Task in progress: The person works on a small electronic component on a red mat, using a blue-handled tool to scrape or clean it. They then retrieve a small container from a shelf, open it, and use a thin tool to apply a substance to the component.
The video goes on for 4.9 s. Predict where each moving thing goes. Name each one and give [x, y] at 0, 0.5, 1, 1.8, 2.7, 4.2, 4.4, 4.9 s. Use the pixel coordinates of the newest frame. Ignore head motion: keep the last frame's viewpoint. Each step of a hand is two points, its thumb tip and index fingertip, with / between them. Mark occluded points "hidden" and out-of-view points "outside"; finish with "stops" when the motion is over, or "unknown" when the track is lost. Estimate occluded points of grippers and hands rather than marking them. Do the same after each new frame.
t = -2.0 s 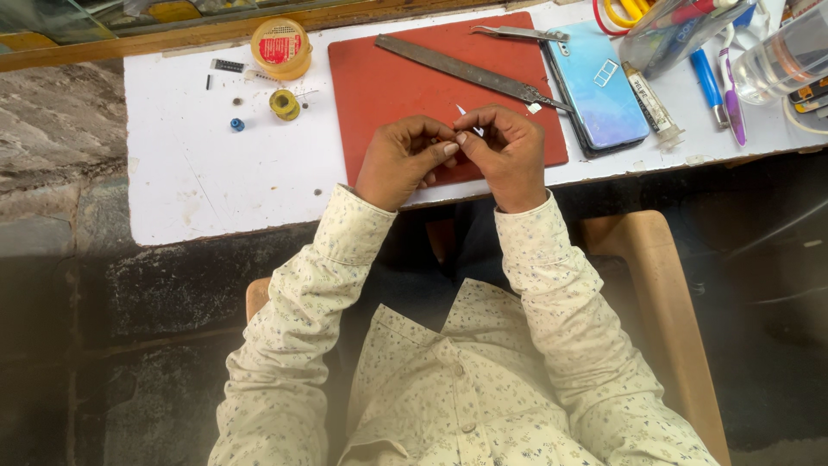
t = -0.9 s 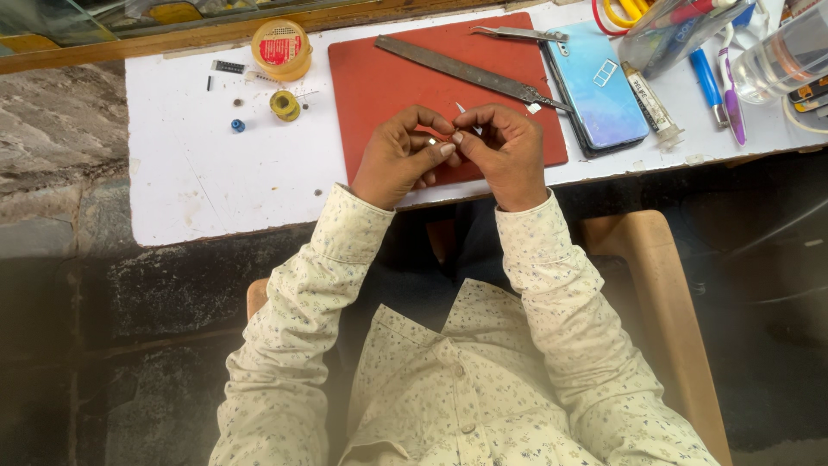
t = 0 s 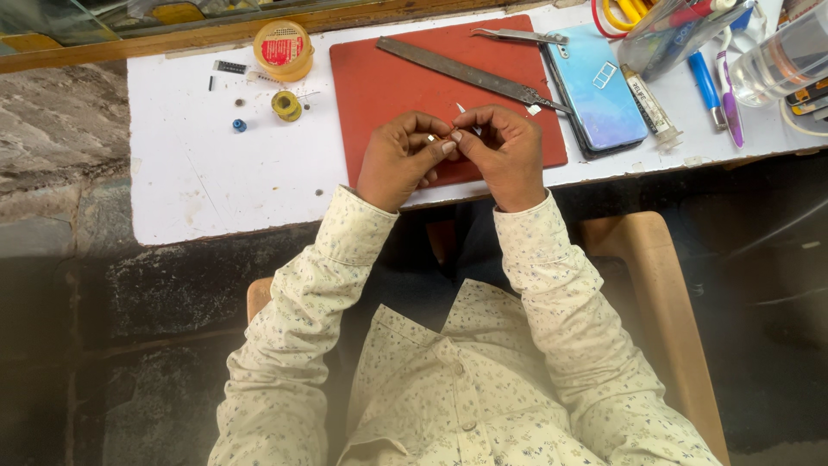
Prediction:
small electronic flex cable component: [437, 137] [442, 135] [440, 135] [440, 136] [436, 136] [425, 137] [418, 132] [407, 127]
thin scalpel blade: [468, 116] [466, 118] [467, 119] [471, 115] [469, 116] [470, 112] [481, 99] [491, 105]
left hand: [448, 141]/[445, 134] [446, 139]/[444, 134] [445, 140]/[437, 113] [447, 143]/[446, 123] [445, 143]/[444, 130] [432, 137]/[430, 131] [423, 136]/[421, 130] [417, 134]/[417, 131]
right hand: [455, 134]/[457, 126] [454, 135]/[456, 127] [456, 134]/[457, 127] [459, 130]/[459, 124] [454, 132]/[457, 127] [458, 127]/[457, 121] [482, 120]/[471, 110] [522, 121]/[518, 113]

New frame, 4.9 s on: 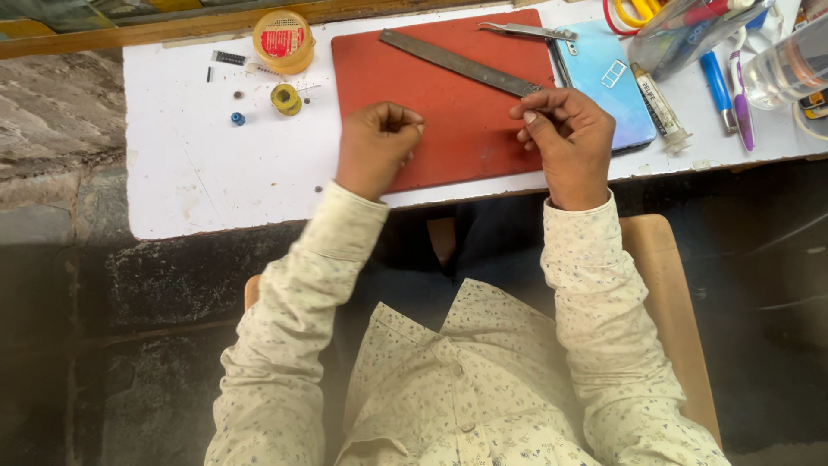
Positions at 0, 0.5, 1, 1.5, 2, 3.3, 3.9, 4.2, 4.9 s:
small electronic flex cable component: [412, 118] [399, 112] [422, 131] [417, 135] [425, 143] [438, 165] stops
thin scalpel blade: [498, 97] [507, 103] [517, 108] [513, 108] [499, 113] [508, 114] stops
blue double-ended brush: [715, 85] [715, 85] [715, 85] [715, 85] [715, 85] [715, 85] [715, 85] [715, 85] [721, 105]
left hand: [421, 126]/[421, 122] [388, 114]/[393, 117] [421, 134]/[422, 125] [426, 137]/[426, 130] [410, 141]/[417, 134] [417, 194]/[437, 164] [421, 206]/[431, 167] stops
right hand: [529, 114]/[525, 105] [509, 123]/[505, 117] [509, 125]/[507, 121] [514, 118]/[522, 98] [505, 116]/[505, 107] [546, 159]/[540, 144] [673, 116]/[684, 113] [739, 104]/[770, 84] [728, 142]/[734, 128]

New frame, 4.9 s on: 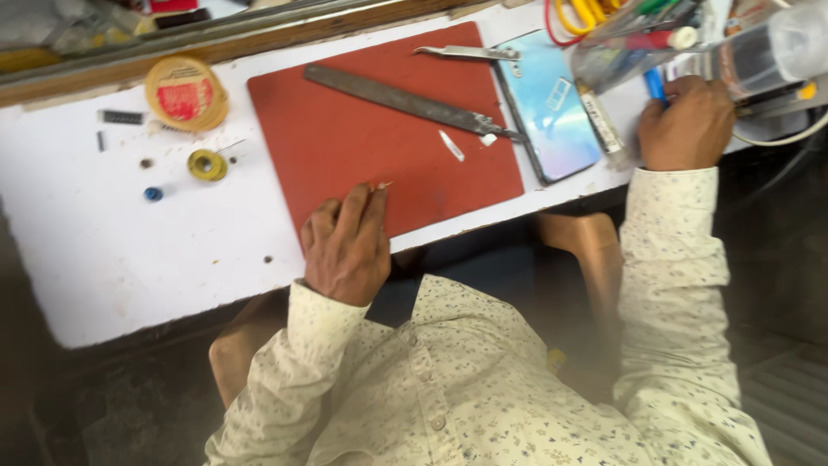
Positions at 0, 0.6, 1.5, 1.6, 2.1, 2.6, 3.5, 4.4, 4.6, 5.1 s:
blue double-ended brush: [656, 89] [594, 215] [476, 152] [475, 160] [468, 166] [469, 169] [468, 197] [451, 183] stops
right hand: [662, 113]/[667, 99] [617, 226]/[605, 207] [456, 179]/[499, 126] [438, 173]/[455, 147] [437, 167]/[456, 156] [443, 164]/[460, 155] [438, 190]/[448, 179] [423, 188]/[428, 172] stops

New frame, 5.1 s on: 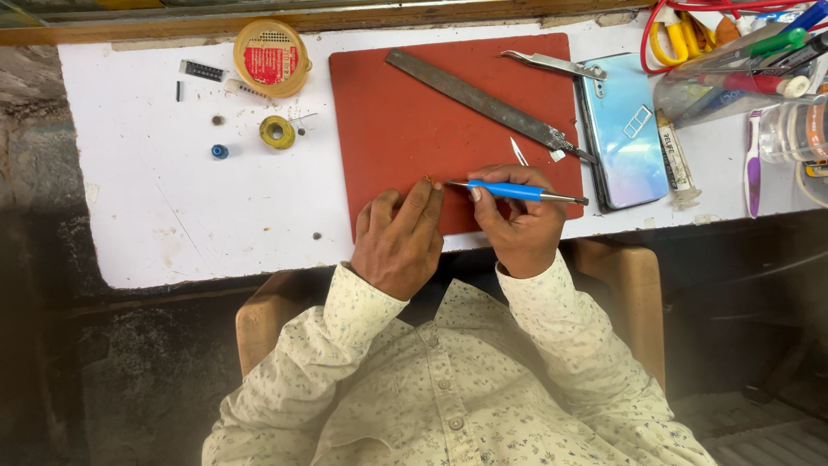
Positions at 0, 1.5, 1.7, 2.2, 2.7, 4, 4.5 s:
blue double-ended brush: [512, 192] [512, 190] [518, 188] [569, 186] [547, 188] [513, 185] [522, 180]
right hand: [477, 192]/[489, 180] [475, 190]/[487, 179] [482, 185]/[497, 172] [547, 182]/[545, 163] [531, 215]/[519, 165] [480, 180]/[479, 179] [491, 173]/[489, 173]

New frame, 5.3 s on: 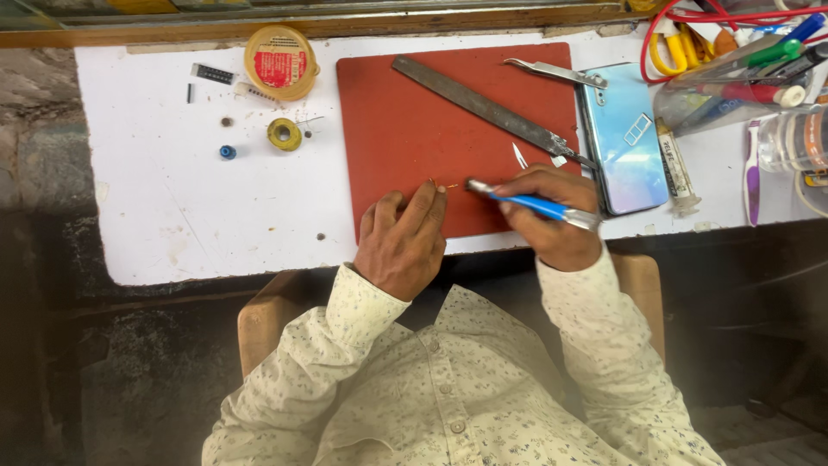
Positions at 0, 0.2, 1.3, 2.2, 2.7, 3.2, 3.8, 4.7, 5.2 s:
blue double-ended brush: [536, 205] [521, 204] [648, 192] [676, 228] [653, 224] [737, 182] [725, 146] [736, 142] [736, 142]
flux syringe: [675, 166] [675, 166] [675, 166] [675, 166] [675, 166] [675, 166] [675, 166] [623, 152] [432, 98]
left hand: [429, 228]/[438, 188] [431, 227]/[440, 189] [430, 225]/[441, 188] [447, 194]/[440, 174] [440, 183]/[428, 184] [428, 197]/[420, 188] [402, 207]/[391, 201] [415, 209]/[408, 195] [414, 212]/[402, 193]
right hand: [508, 202]/[498, 192] [500, 209]/[492, 199] [607, 172]/[612, 164] [643, 209]/[657, 199] [623, 205]/[629, 193] [727, 187]/[746, 187] [704, 161]/[729, 145] [637, 185]/[662, 158] [436, 106]/[426, 88]

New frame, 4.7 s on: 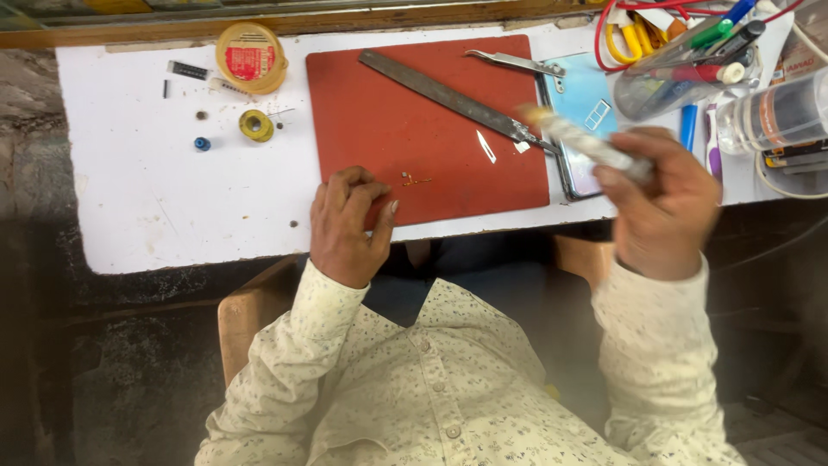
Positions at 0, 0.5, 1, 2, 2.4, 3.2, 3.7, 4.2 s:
flux syringe: [585, 142] [402, 96] [396, 89] [383, 96] [658, 143] [689, 147] [683, 138] [683, 138]
right hand: [598, 173]/[620, 145] [405, 103]/[394, 86] [401, 69]/[411, 72] [394, 92]/[401, 87] [700, 157]/[691, 148] [682, 171]/[700, 157] [493, 162]/[506, 158] [490, 153]/[496, 153]

